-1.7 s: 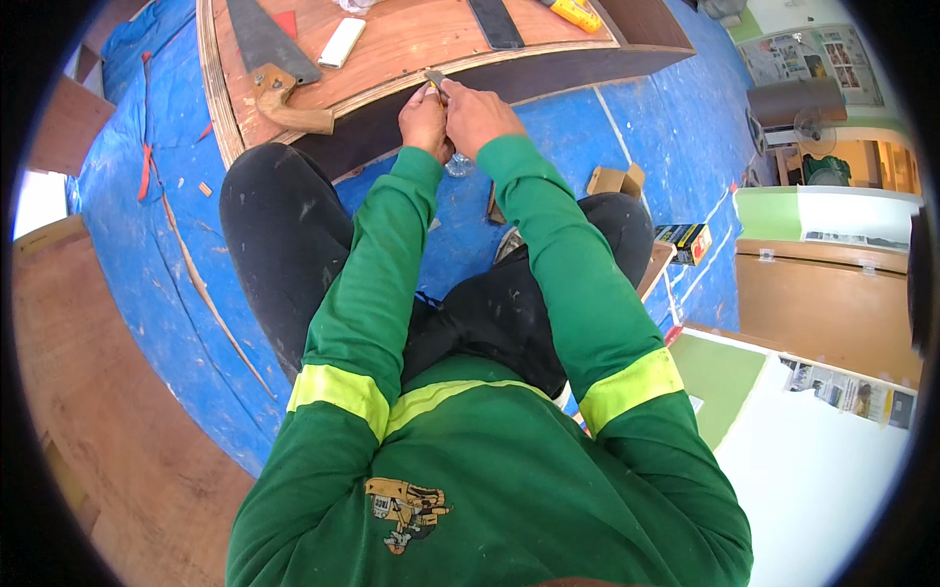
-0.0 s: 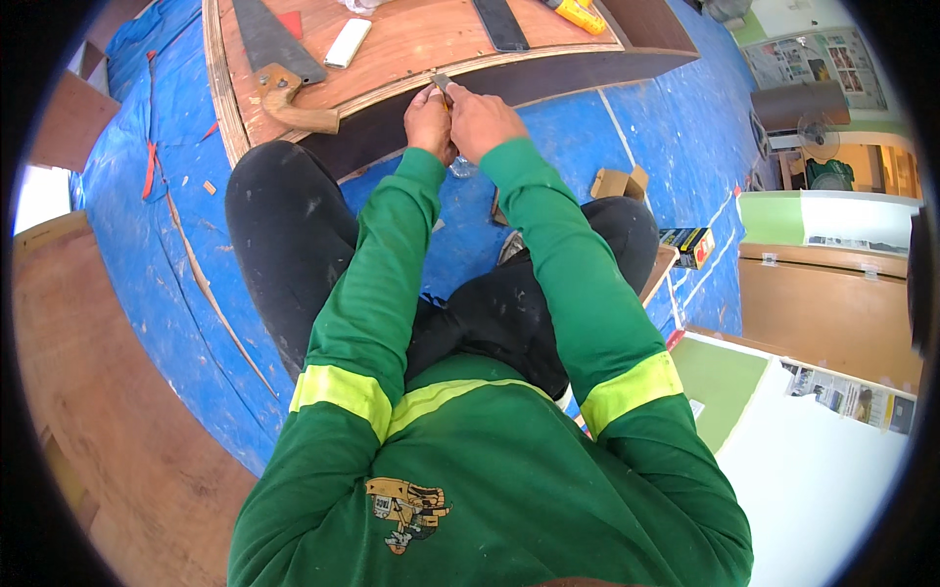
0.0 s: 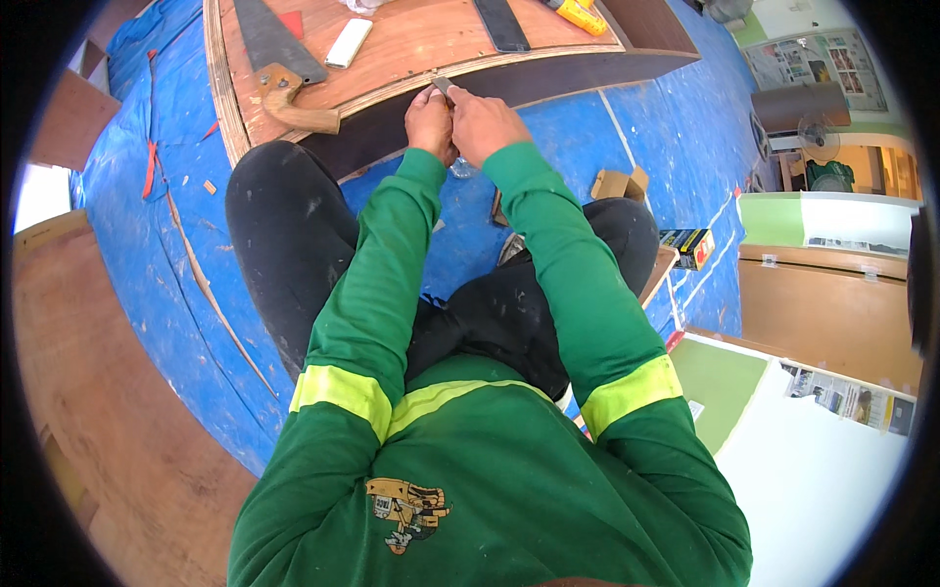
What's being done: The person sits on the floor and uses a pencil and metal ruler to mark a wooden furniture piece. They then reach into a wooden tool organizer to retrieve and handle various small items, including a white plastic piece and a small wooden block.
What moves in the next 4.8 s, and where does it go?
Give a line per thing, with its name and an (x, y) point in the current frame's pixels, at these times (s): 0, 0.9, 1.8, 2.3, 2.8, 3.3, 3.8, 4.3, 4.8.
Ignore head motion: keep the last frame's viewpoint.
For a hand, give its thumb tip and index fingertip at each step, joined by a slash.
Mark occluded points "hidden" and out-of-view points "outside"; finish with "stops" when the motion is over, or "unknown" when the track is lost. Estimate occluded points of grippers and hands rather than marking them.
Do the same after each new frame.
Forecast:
yellow pencil: hidden (445, 97) (423, 113) (427, 113) (441, 118) (448, 120) (449, 119) (450, 119) (447, 108)
wood-handled metal chisel: (445, 88) (446, 83) (522, 91) (497, 95) (452, 97) (453, 94) (448, 89) stops
left hand: (435, 88)/(448, 81) (436, 83)/(446, 74) (414, 81)/(432, 79) (419, 82)/(434, 80) (427, 84)/(438, 86) (432, 85)/(445, 83) stops
right hand: (458, 107)/(455, 95) (457, 100)/(454, 90) (528, 101)/(523, 88) (506, 109)/(503, 93) (466, 108)/(463, 91) (469, 105)/(462, 90) (461, 101)/(457, 87) stops

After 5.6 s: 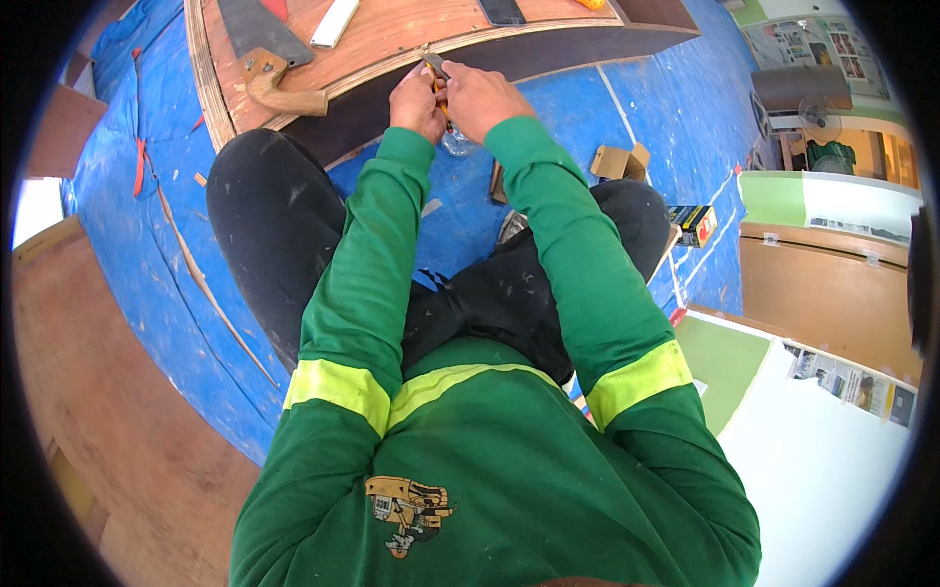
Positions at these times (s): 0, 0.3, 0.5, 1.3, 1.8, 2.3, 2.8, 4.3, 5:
yellow pencil: (439, 94) (438, 86) (441, 84) (439, 86) (445, 90) (449, 105) (449, 109) (445, 101) (525, 79)
wood-handled metal chisel: (439, 70) (440, 68) (443, 66) (440, 69) (443, 71) (446, 73) (442, 73) (522, 68) (562, 117)
left hand: (426, 68)/(444, 59) (427, 66)/(446, 58) (428, 67)/(446, 57) (428, 71)/(446, 59) (433, 70)/(444, 55) (427, 66)/(443, 63) (428, 67)/(441, 64) (445, 71)/(446, 56) (522, 42)/(518, 25)
right hand: (455, 82)/(452, 70) (453, 78)/(450, 65) (456, 79)/(453, 66) (452, 82)/(451, 71) (453, 81)/(452, 76) (458, 84)/(457, 69) (457, 83)/(453, 74) (518, 73)/(514, 82) (540, 108)/(528, 108)

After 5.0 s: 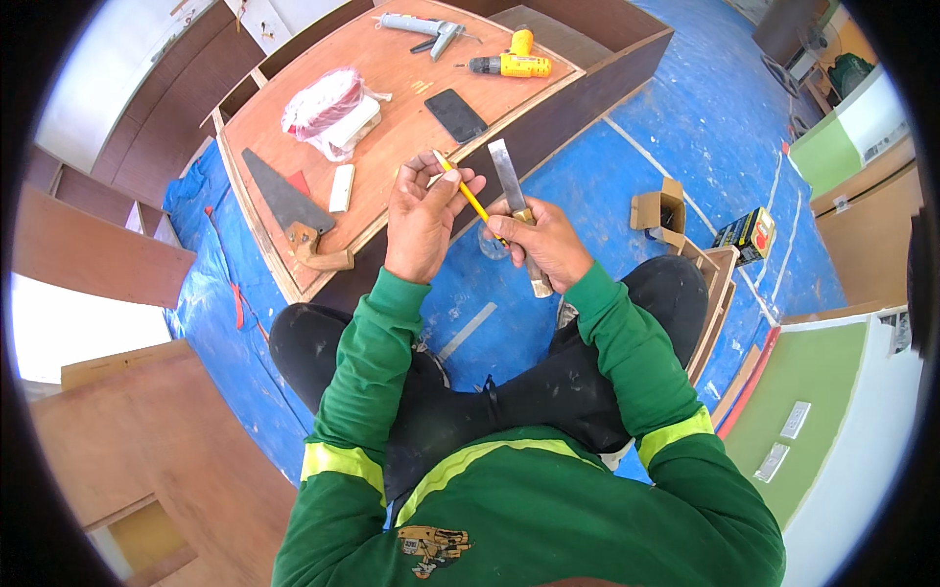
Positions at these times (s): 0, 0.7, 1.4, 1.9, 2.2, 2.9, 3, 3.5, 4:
yellow pencil: (470, 198) (448, 206) (439, 229) stops
wood-handled metal chisel: (519, 213) (500, 222) (425, 204) (417, 213) stops
left hand: (449, 171)/(444, 156) (422, 191)/(439, 175) (420, 218)/(425, 205) (426, 214)/(430, 208) stops
right hand: (492, 217)/(491, 217) (476, 224)/(474, 226) (449, 219)/(436, 200) (440, 222)/(430, 210) (438, 223)/(428, 210) (430, 218)/(424, 208) stops

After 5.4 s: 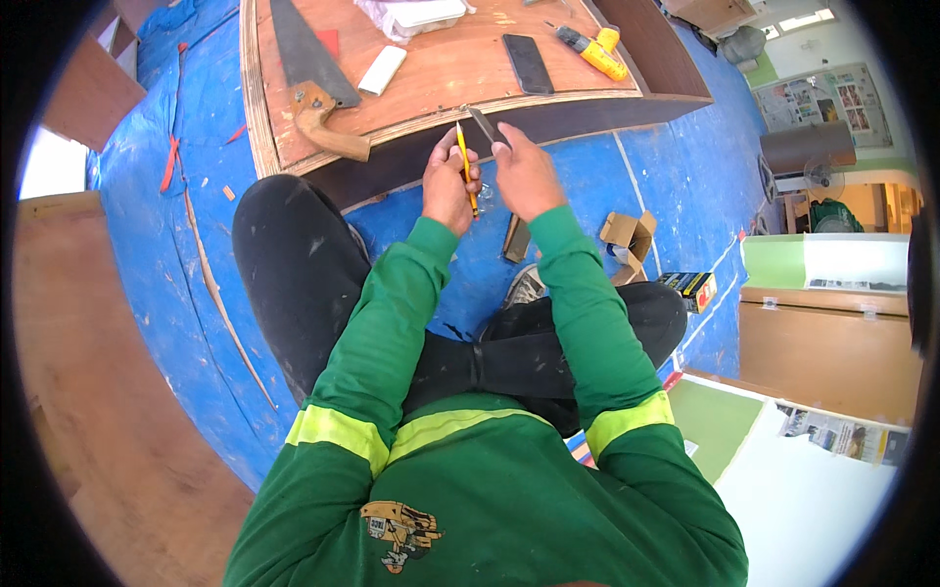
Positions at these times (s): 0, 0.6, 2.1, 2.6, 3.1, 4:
yellow pencil: (467, 167) (504, 164) (495, 195) (486, 208) (493, 190) (488, 184)
wood-handled metal chisel: (492, 134) (553, 159) (539, 173) (540, 169) (532, 180) (531, 176)
left hand: (456, 146)/(459, 128) (519, 124)/(528, 98) (528, 148)/(520, 119) (521, 140)/(516, 124) (516, 144)/(514, 113) (511, 138)/(509, 121)
right hand: (498, 144)/(502, 128) (551, 177)/(563, 154) (536, 204)/(553, 162) (537, 191)/(555, 153) (529, 199)/(544, 159) (530, 191)/(548, 155)

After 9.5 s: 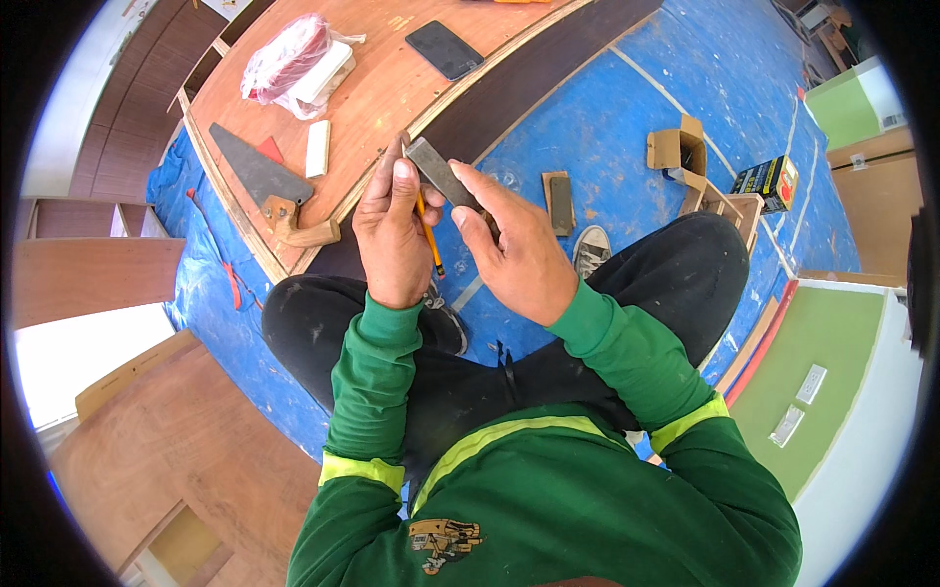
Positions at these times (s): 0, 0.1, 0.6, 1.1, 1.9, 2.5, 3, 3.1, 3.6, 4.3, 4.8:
yellow pencil: (425, 219) (425, 215) (433, 240) (436, 238) (424, 217) (438, 199) (762, 165) (755, 168) (707, 89) (569, 98) (762, 321)
wood-handled metal chisel: (461, 198) (465, 198) (458, 197) (459, 198) (508, 187) (501, 208) (760, 238) (763, 211) (714, 157) (610, 126) (747, 362)
left hand: (400, 161)/(408, 135) (402, 163)/(409, 136) (426, 168)/(418, 141) (423, 165)/(418, 140) (379, 165)/(399, 162) (371, 147)/(396, 138) (511, 94)/(515, 98) (527, 106)/(532, 115) (544, 103)/(568, 100) (515, 107)/(526, 93) (343, 145)/(357, 116)
right hand: (464, 215)/(463, 167) (464, 215)/(463, 168) (460, 216)/(461, 165) (461, 214)/(459, 165) (479, 194)/(479, 197) (481, 239)/(480, 228) (774, 134)/(757, 148) (762, 147)/(745, 149) (715, 110)/(681, 99) (596, 152)/(598, 145) (751, 333)/(743, 337)

